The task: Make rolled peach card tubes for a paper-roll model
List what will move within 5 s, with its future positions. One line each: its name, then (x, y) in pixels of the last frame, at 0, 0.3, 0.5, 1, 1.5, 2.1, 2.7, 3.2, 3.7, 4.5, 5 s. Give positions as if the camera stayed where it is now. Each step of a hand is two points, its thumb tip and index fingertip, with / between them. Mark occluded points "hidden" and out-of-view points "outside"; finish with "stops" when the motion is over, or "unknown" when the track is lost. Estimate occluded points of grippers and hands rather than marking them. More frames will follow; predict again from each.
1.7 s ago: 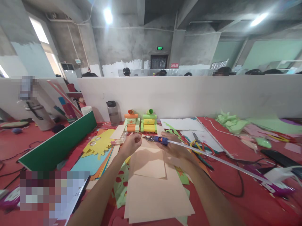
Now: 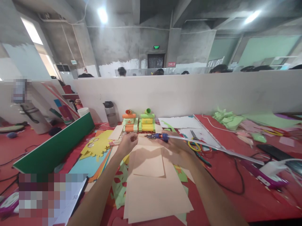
blue hot glue gun: (159, 136) (164, 134) (162, 135) (165, 134) (168, 132) (170, 131) (168, 132) (169, 132) (172, 132) (169, 132) (163, 135)
peach card tube: (148, 141) (147, 139) (147, 139) (147, 138) (146, 137) (146, 137) (147, 138) (151, 141) (150, 140) (151, 141) (156, 145)
left hand: (137, 141)/(137, 142) (135, 140)/(134, 141) (136, 140)/(135, 142) (136, 140)/(135, 142) (134, 140)/(134, 141) (134, 140)/(135, 140) (136, 141)/(136, 141) (140, 143)/(139, 145) (138, 142)/(138, 143) (140, 143)/(140, 145) (143, 146)/(144, 148)
right hand: (158, 141)/(160, 141) (163, 137)/(163, 140) (161, 138)/(162, 140) unknown

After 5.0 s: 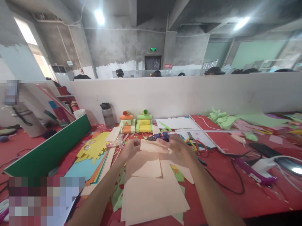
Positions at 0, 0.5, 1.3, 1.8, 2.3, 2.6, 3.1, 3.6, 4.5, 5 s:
blue hot glue gun: (160, 136) (159, 137) (159, 137) (161, 135) (162, 135) (160, 135) (163, 133) (164, 134) (167, 132) (159, 136)
peach card tube: (153, 146) (154, 146) (153, 146) (150, 144) (149, 143) (149, 144) (149, 143) (148, 142) (146, 140) (152, 145)
left hand: (141, 148)/(141, 149) (141, 148)/(141, 150) (139, 147)/(138, 149) (138, 145)/(136, 148) (138, 144)/(135, 147) (137, 144)/(135, 147) (136, 144)/(136, 146) (136, 143)/(135, 145) (134, 142)/(133, 144) (139, 146)/(139, 148)
right hand: (158, 139)/(164, 144) (157, 140)/(162, 145) (157, 139)/(162, 144) (158, 138)/(162, 143) (159, 138)/(164, 142) (158, 138)/(163, 144) (160, 137)/(165, 142) (162, 136)/(166, 141) (166, 135)/(170, 140) (157, 140)/(163, 144)

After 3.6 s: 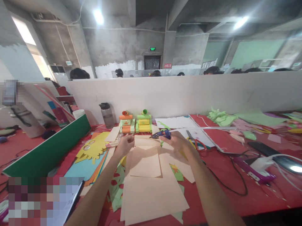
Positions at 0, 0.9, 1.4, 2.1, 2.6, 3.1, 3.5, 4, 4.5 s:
blue hot glue gun: (163, 134) (166, 132) (158, 136) (181, 120) (182, 127) (182, 136) stops
peach card tube: (147, 142) (146, 140) (151, 145) (146, 139) (141, 135) (141, 135) (145, 139) (146, 140) (144, 137)
left hand: (135, 143)/(135, 145) (134, 142)/(133, 144) (139, 146)/(138, 148) (134, 142)/(133, 143) (131, 142)/(131, 140) (131, 142)/(132, 140) stops
right hand: (161, 136)/(165, 141) (165, 135)/(169, 140) (156, 139)/(162, 144) (179, 125)/(180, 130) (182, 134)/(186, 136) (177, 134)/(179, 128) (158, 140)/(154, 131) (155, 142)/(150, 139) (156, 139)/(154, 130)

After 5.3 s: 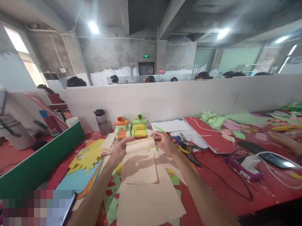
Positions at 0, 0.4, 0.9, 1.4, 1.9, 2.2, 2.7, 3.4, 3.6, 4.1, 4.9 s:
peach card tube: (141, 146) (139, 151) (142, 150) (142, 150) (142, 150) (143, 153) (141, 148) (140, 146) (141, 146) (130, 145) (130, 145)
left hand: (134, 149)/(135, 138) (136, 154)/(138, 142) (133, 151)/(137, 144) (127, 151)/(133, 142) (133, 153)/(135, 140) (131, 158)/(141, 147) (129, 145)/(128, 139) (130, 146)/(128, 140) (132, 147)/(129, 142) (119, 145)/(119, 140) (133, 159)/(135, 154)
right hand: (150, 143)/(150, 137) (149, 149)/(145, 145) (153, 150)/(144, 146) (156, 148)/(150, 146) (153, 148)/(149, 147) (155, 152)/(145, 151) (154, 143)/(154, 143) (151, 144)/(147, 139) (152, 144)/(148, 139) (152, 147)/(150, 147) (152, 161)/(149, 155)

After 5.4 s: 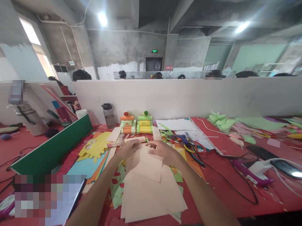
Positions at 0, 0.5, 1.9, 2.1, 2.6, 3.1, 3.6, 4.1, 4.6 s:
small peach card sheet: (147, 163) (149, 144) (145, 136) stops
left hand: (141, 146)/(141, 148) (139, 139)/(139, 138) unknown
right hand: (149, 152)/(147, 149) (153, 141)/(151, 138) (155, 139)/(153, 137) (155, 140)/(155, 137) (155, 141)/(157, 139) (156, 136)/(153, 132) (157, 133)/(154, 135) stops

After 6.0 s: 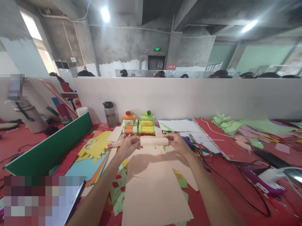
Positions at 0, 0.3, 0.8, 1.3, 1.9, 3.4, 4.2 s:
left hand: (144, 142)/(142, 144) (140, 146)/(139, 145) (138, 144)/(139, 145) (139, 144)/(139, 145) (138, 146)/(141, 143) stops
right hand: (163, 141)/(160, 138) (162, 139)/(159, 137) (162, 140)/(159, 136) (161, 141)/(159, 136) (161, 141)/(159, 136) (196, 137)/(196, 136) (190, 137)/(188, 134)

